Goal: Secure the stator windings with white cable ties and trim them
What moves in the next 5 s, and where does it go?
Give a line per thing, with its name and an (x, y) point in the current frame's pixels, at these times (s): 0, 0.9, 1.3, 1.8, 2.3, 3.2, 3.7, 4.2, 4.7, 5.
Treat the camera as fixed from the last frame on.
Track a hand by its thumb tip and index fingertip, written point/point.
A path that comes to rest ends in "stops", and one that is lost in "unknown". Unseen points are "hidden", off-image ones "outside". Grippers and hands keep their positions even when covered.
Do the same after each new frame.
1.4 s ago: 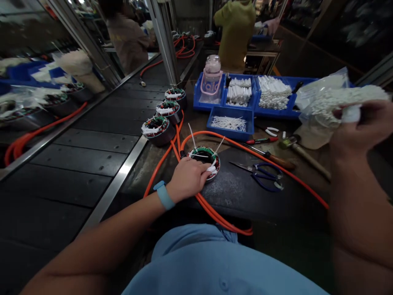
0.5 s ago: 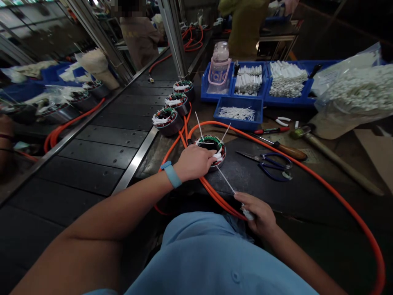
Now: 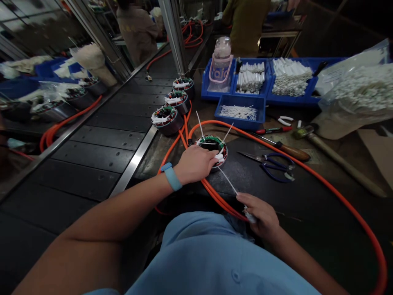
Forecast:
white cable tie: (228, 180) (218, 155) (221, 163) (220, 162) (221, 163) (220, 158) (210, 145) (208, 142) (209, 144) (213, 143)
left hand: (217, 161)/(218, 156) (216, 158)/(219, 139) (217, 161)/(224, 157) (217, 160)/(223, 157) (217, 161)/(223, 157) (217, 161)/(223, 157) (217, 161)/(216, 155) (217, 164)/(212, 159) (218, 161)/(211, 161) (223, 161)/(221, 147)
right hand: (247, 213)/(244, 216) (226, 170)/(223, 168) (222, 175)/(227, 168) (221, 172)/(229, 168) (224, 172)/(231, 171) (219, 162)/(227, 163) (218, 164)/(223, 167) (218, 157)/(216, 152) (212, 151)/(216, 156) (279, 137)/(279, 132)

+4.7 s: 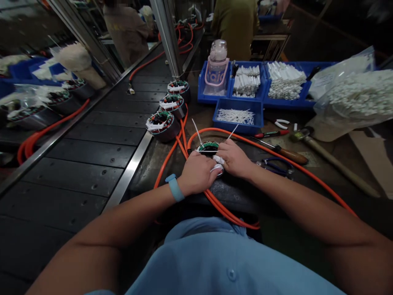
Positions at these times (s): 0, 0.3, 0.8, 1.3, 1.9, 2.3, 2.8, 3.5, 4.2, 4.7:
wound stator with orange cable: (210, 158) (215, 159) (218, 160) (218, 160) (218, 162) (218, 161) (219, 162) (220, 161) stops
mallet with yellow and black head: (328, 156) (328, 156) (335, 145) (293, 166) (248, 189) (246, 183) (242, 137) (277, 136) (251, 144) (262, 145)
left hand: (221, 169)/(213, 169) (226, 170)/(223, 155) (226, 181)/(214, 170) (227, 181)/(216, 170) (211, 171)/(209, 170) (211, 173)/(211, 170) (213, 171)/(210, 169) (214, 171)/(212, 171) stops
right hand: (213, 159)/(217, 163) (280, 143)/(278, 137) (318, 153)/(317, 150) unknown

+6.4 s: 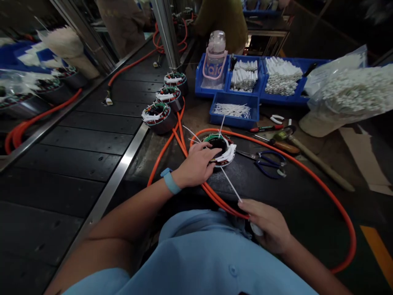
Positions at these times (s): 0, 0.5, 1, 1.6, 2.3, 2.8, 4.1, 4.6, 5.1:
white cable tie: (230, 184) (233, 181) (225, 167) (225, 167) (222, 163) (219, 158) (220, 152) hidden hidden
left hand: (214, 164)/(222, 151) (220, 162)/(222, 147) (220, 161)/(227, 158) (219, 161)/(227, 158) (220, 162)/(221, 159) (226, 168)/(218, 159) (224, 172)/(224, 159) (224, 175)/(224, 161) (223, 176)/(223, 164)
right hand: (254, 226)/(245, 221) (249, 215)/(245, 211) (228, 175)/(231, 167) (228, 175)/(232, 170) (224, 163)/(229, 167) (222, 159)/(222, 158) (351, 95)/(355, 116) (345, 100)/(352, 98) unknown

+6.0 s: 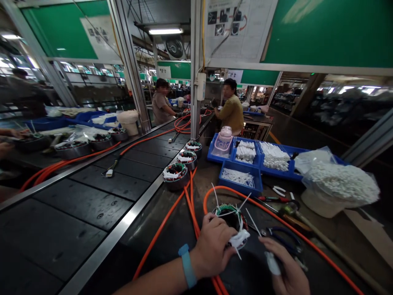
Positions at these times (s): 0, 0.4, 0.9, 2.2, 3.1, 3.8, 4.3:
white cable tie: (237, 252) (234, 255) (235, 255) hidden hidden (235, 259) hidden
white cable tie: (254, 222) (246, 221) (245, 220) (258, 257) (246, 255) (244, 240) (242, 239)
left hand: (239, 250)/(238, 237) (238, 249)/(238, 237) (238, 249)/(238, 237) (237, 252)/(241, 233) (240, 247)/(241, 221) (242, 245)/(245, 239) (237, 246)/(241, 234)
right hand: (272, 262)/(262, 247) (259, 255)/(250, 243) (258, 258)/(249, 245) outside outside/(255, 291) (244, 256)/(246, 246) (243, 244)/(249, 251)

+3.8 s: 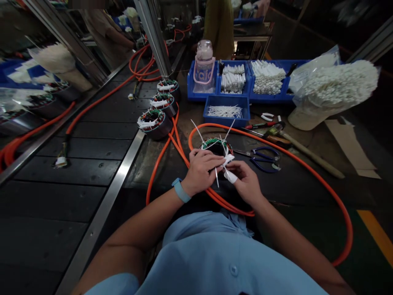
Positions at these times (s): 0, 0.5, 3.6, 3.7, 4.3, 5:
blue-handled scissors: (259, 157) (259, 157) (253, 160) (254, 161) (261, 169) (246, 163)
left hand: (223, 167)/(226, 162) (219, 169)/(223, 160) (214, 173)/(218, 159) (213, 173)/(217, 159) (226, 150)/(226, 149) (228, 151)/(228, 152)
right hand: (225, 174)/(227, 167) (224, 166)/(229, 170) (268, 166)/(252, 147) unknown

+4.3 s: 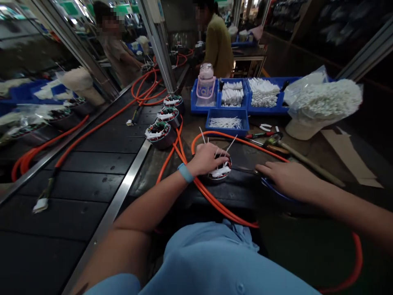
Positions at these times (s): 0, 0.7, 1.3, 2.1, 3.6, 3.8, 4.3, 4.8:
blue-handled scissors: (261, 176) (247, 171) (246, 170) (245, 162) (263, 171) (258, 177) (244, 170) (237, 173)
bunch of white cable tie offcuts: hidden hidden hidden (193, 135) (194, 163) (196, 170) (209, 166) (202, 160)
left hand: (227, 158)/(228, 158) (229, 159)/(229, 159) (227, 158)/(226, 159) (197, 134)/(198, 128) (197, 163)/(199, 152) (204, 169)/(209, 152) (217, 159)/(215, 165) (208, 153)/(208, 159)
right hand: (267, 177)/(257, 170) (252, 174)/(247, 169) (253, 171)/(248, 168) (246, 160)/(240, 153) (260, 183)/(244, 165) (265, 178)/(251, 171) (250, 168)/(247, 169) (244, 171)/(238, 169)

